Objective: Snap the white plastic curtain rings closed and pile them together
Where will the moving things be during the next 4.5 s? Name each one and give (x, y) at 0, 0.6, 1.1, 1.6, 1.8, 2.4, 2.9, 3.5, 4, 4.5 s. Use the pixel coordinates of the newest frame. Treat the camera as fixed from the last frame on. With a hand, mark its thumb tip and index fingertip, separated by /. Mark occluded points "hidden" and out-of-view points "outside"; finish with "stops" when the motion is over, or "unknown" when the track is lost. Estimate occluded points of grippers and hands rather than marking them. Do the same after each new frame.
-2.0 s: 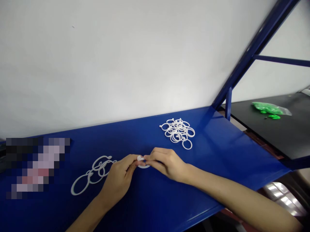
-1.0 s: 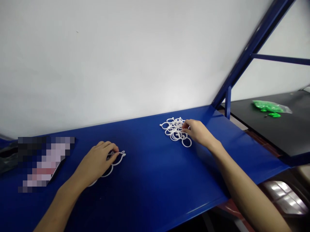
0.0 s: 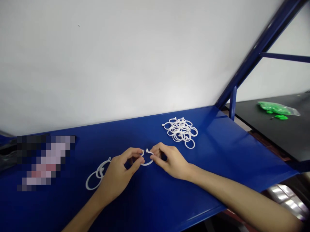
white plastic curtain ring: (146, 158) (146, 166) (173, 136) (178, 138) (178, 138) (170, 143) (171, 141) stops
white plastic curtain ring: (104, 168) (104, 168) (104, 168) (104, 168) (104, 168) (117, 158) (128, 161) (145, 161) (151, 165) (158, 149)
left hand: (143, 157)/(142, 156) (144, 162)/(145, 170) (114, 161)/(124, 151) (109, 167)/(119, 155) (112, 167)/(117, 155) (119, 149)/(119, 151) (131, 152)/(135, 152) (144, 157)/(143, 149) (146, 162)/(147, 163) (144, 157)/(144, 152)
right hand: (151, 157)/(151, 156) (151, 166)/(149, 166) (174, 132)/(172, 131) (179, 134)/(178, 135) (179, 134)/(177, 134) (170, 137)/(168, 136) (168, 144)/(170, 144) (149, 164)/(148, 158) (153, 167)/(149, 171) (160, 145)/(156, 143)

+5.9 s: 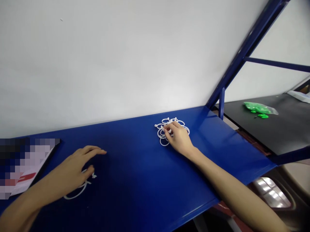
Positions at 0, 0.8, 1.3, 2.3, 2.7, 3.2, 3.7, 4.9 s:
white plastic curtain ring: (165, 132) (158, 138) stops
white plastic curtain ring: (87, 176) (91, 167) (133, 164) (141, 168) (156, 150) (173, 146) stops
white plastic curtain ring: (75, 190) (75, 190) (75, 190) (75, 190) (75, 190) (75, 190) (75, 190) (137, 164)
left hand: (95, 163)/(107, 152) (100, 162)/(104, 160) (126, 159)/(120, 166) (138, 166)/(135, 178) (131, 158)/(132, 153) (91, 169)/(92, 155) (94, 166)/(91, 159) (135, 159)/(135, 164)
right hand: (165, 130)/(163, 130) (160, 137)/(156, 136) (138, 174)/(141, 164) (145, 166)/(139, 166) (159, 144)/(151, 143) (172, 140)/(171, 141) (167, 137)/(166, 138) (141, 165)/(137, 164)

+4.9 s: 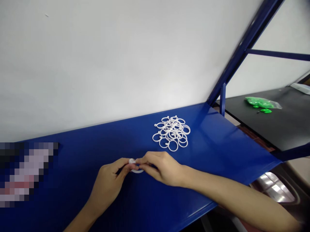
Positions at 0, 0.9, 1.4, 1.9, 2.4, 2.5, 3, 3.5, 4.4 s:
white plastic curtain ring: (136, 167) (161, 129) (154, 130) stops
pile of white curtain rings: (173, 131) (173, 131) (173, 131) (173, 131) (173, 131) (173, 131) (168, 133) stops
left hand: (134, 161)/(134, 165) (131, 156)/(133, 151) (132, 157)/(132, 149) stops
right hand: (140, 167)/(136, 166) (162, 125)/(162, 125) (147, 147)/(148, 144) (140, 173)/(138, 160) (152, 137)/(150, 133) (160, 127)/(162, 118) (159, 135)/(164, 120) (159, 137)/(164, 121) (175, 116)/(174, 107)

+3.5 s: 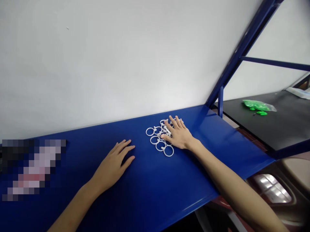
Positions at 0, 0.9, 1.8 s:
right hand: (160, 136)/(165, 121) (175, 116)/(175, 108) (166, 159)/(167, 154)

